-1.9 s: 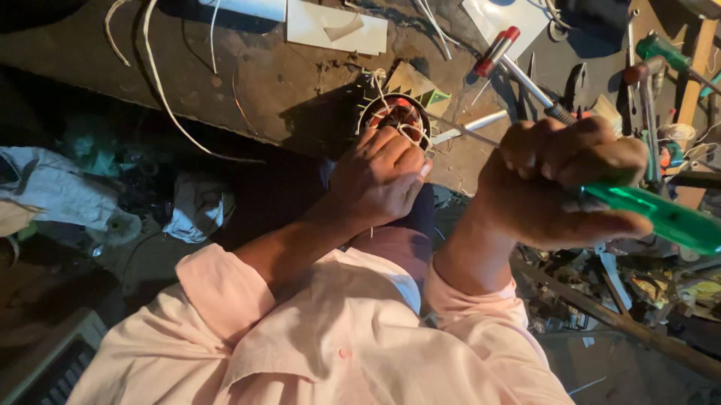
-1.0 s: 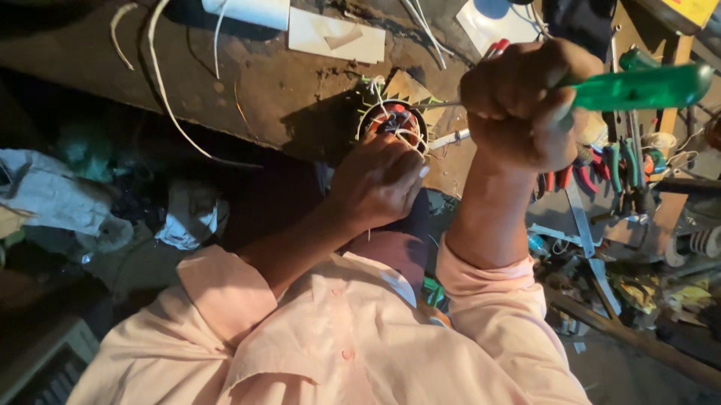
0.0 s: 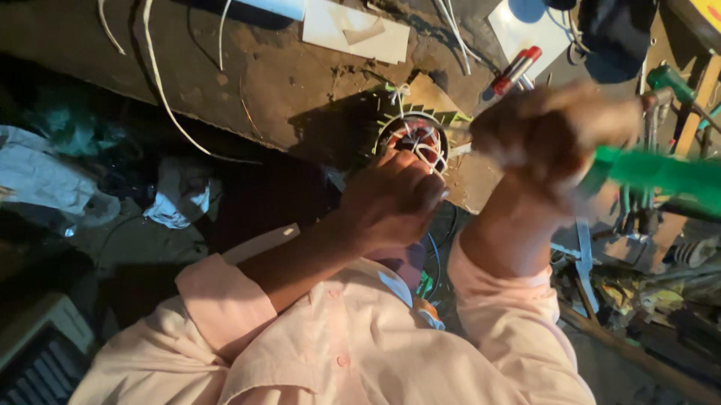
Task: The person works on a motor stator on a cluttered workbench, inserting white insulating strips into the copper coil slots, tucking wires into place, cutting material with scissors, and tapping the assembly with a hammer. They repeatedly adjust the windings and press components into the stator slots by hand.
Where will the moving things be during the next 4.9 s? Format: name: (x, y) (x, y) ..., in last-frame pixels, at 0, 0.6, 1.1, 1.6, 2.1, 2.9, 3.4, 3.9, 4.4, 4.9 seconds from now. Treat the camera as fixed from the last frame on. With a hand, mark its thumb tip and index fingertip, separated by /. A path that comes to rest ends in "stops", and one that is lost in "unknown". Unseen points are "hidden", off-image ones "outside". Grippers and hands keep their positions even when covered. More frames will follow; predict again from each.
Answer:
long green-handled screwdriver: (602, 165) (588, 195) (492, 70) (506, 81) stops
white binding thread with wire needle: (415, 142) (415, 141) (446, 157) (477, 173) (489, 232) (418, 184) (408, 198) (422, 202) (419, 216) (417, 214)
left hand: (440, 196)/(429, 190) (437, 187)/(433, 184) (446, 128)/(438, 123) (432, 132)/(423, 122) (411, 168)/(405, 166) (406, 181)/(413, 168) (415, 188)/(404, 182) (409, 194)/(406, 189) (409, 182)/(406, 174) (408, 178)/(405, 171)
right hand: (615, 154)/(573, 163) (568, 175)/(541, 184) (508, 83)/(540, 55) (513, 225)/(516, 190) (573, 347)/(576, 323) (425, 190)/(429, 188) (423, 205)/(424, 196) (446, 203)/(445, 201) (448, 206)/(450, 206) (440, 218)/(443, 216)

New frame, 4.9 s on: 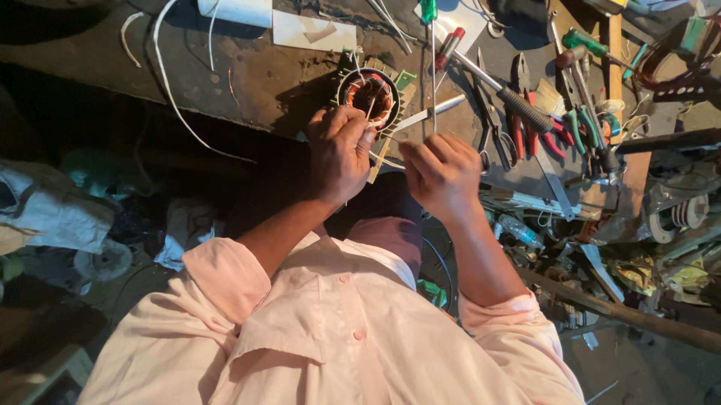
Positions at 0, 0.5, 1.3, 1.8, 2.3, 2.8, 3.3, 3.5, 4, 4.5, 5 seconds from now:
white binding thread with wire needle: (386, 158) (402, 106) (386, 109) (382, 114) (383, 116) (368, 91) (388, 59) (384, 51) (378, 54) (384, 60) (381, 53)
left hand: (374, 130)/(371, 126) (384, 137)/(380, 126) (375, 144)/(369, 134) (377, 141)/(372, 133) (380, 137)/(372, 136) (379, 124)/(371, 128) outside outside outside/(381, 17) outside/(378, 7) outside/(378, 21)
right hand: (406, 155)/(405, 147) (429, 92)/(426, 83) (406, 87)/(402, 73) (395, 77)/(394, 74) (382, 82)/(381, 70) (371, 74)/(374, 67) (380, 107)/(377, 97) (371, 93)/(353, 89) (374, 98)/(368, 100) (413, 104)/(411, 95) (378, 62)/(376, 53)

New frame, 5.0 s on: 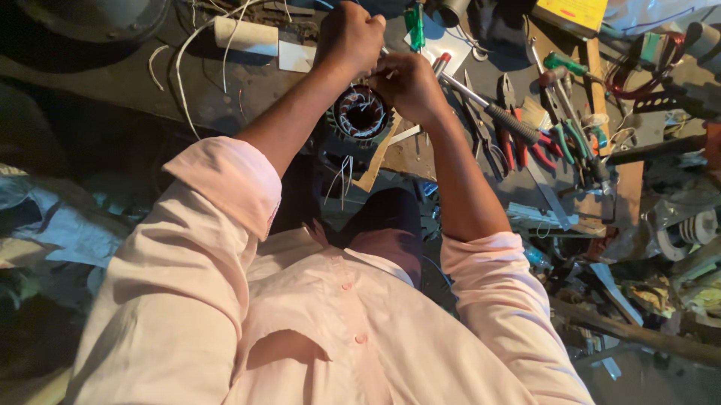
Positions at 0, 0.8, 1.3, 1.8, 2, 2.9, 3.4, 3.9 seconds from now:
white binding thread with wire needle: (374, 74) (360, 77) (365, 115) (345, 144) (357, 164) (373, 93) (354, 132) (415, 152)
left hand: (382, 17)/(372, 48) (349, 109)/(350, 107) (356, 96)/(367, 81) (358, 99)/(367, 85) (358, 98)/(367, 83) (363, 90)/(362, 80) (363, 94)/(359, 69) (351, 97)/(340, 99)
right hand: (373, 83)/(371, 75) (361, 77)/(363, 71) (369, 142)/(365, 124) (328, 214)/(334, 207) (324, 263)/(338, 260) (399, 91)/(383, 95) (343, 149)/(344, 155) (473, 186)/(501, 159)

